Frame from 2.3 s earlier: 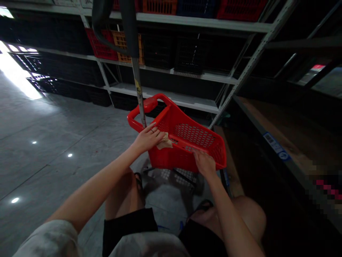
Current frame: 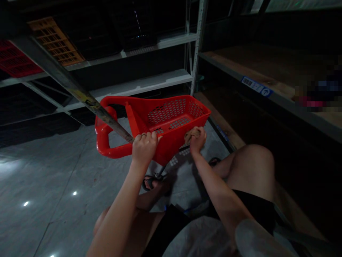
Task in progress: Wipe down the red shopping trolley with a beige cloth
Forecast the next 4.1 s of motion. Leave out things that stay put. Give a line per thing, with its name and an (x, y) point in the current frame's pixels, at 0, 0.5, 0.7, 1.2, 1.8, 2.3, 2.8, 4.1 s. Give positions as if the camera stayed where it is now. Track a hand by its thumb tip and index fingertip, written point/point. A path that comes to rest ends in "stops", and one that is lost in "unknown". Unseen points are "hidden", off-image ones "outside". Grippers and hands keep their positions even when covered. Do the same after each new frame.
red shopping trolley: (160, 127) (158, 122) (153, 122) (151, 123) (153, 122) stops
beige cloth: (191, 136) (177, 136) (188, 125) (171, 142) (191, 122) (185, 131) (182, 141) (175, 140)
left hand: (160, 136)/(153, 140) (172, 129)/(170, 131) (178, 122)/(182, 123) (175, 124)/(179, 122) (176, 124)/(180, 122) stops
right hand: (192, 136)/(193, 129) (170, 144)/(169, 137) (190, 126)/(191, 120) (169, 142)/(167, 138) (188, 124)/(191, 121) (186, 130)/(188, 126) (180, 143)/(181, 140) (172, 143)/(173, 138)

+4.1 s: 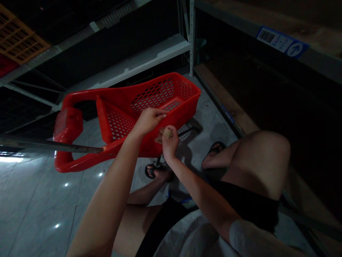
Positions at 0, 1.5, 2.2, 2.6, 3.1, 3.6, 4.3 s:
red shopping trolley: (134, 116) (133, 123) (132, 121) (134, 120) (139, 116) (137, 115) (115, 124)
beige cloth: (165, 134) (130, 140) (158, 145) (169, 146) (178, 131) (209, 96) (142, 122)
left hand: (165, 116)/(169, 112) (100, 148)/(95, 152) (98, 151)/(91, 147) (133, 148)/(136, 130) (147, 132)/(150, 121) (146, 131)/(151, 121) (147, 142)/(134, 120)
right hand: (163, 137)/(162, 131) (127, 159)/(122, 159) (155, 155)/(151, 153) (162, 148)/(164, 143) (177, 126)/(179, 125) (197, 107)/(199, 104) (139, 132)/(140, 128)

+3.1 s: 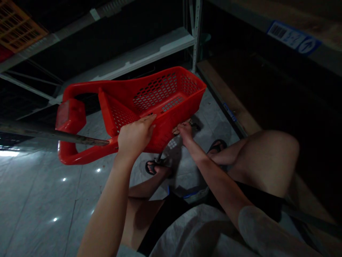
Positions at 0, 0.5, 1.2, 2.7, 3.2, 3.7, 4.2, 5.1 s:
red shopping trolley: (144, 111) (142, 109) (122, 117) (143, 125) (144, 124) (156, 121) (168, 108) (164, 107)
beige cloth: (181, 128) (215, 92) (151, 115) (77, 163) (102, 125) (151, 137) (183, 104) (178, 102)
left hand: (152, 127)/(155, 116) (152, 126)/(156, 116) (155, 137)/(142, 113) (79, 166)/(76, 156) (92, 130)/(98, 119) (144, 144)/(153, 133) (172, 97)/(177, 90) (193, 131)/(205, 117)
right hand: (180, 122)/(182, 121) (201, 103)/(203, 100) (147, 125)/(147, 122) (122, 145)/(127, 144) (171, 121)/(172, 122) (157, 109)/(155, 103) (192, 96)/(189, 88) (201, 94)/(195, 91)

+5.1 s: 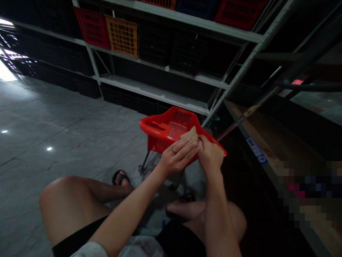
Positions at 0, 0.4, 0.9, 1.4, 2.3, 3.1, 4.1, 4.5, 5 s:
red shopping trolley: (177, 134) (177, 134) (186, 133) (183, 138) stops
beige cloth: (190, 136) (150, 125) (181, 145) (165, 133) (160, 126) (157, 133) (161, 151) (162, 160) (166, 161)
left hand: (188, 156)/(199, 151) (150, 129)/(156, 123) (181, 151)/(185, 133) (160, 130)/(166, 128) (159, 128)/(162, 125) (160, 137)/(160, 131) unknown
right hand: (201, 141)/(198, 138) (206, 140)/(201, 135) (184, 131)/(178, 128) (189, 149)/(185, 151) (174, 152)/(170, 144) (179, 151)/(173, 142) (177, 150)/(170, 142) (178, 150)/(171, 142) (178, 149)/(173, 141)

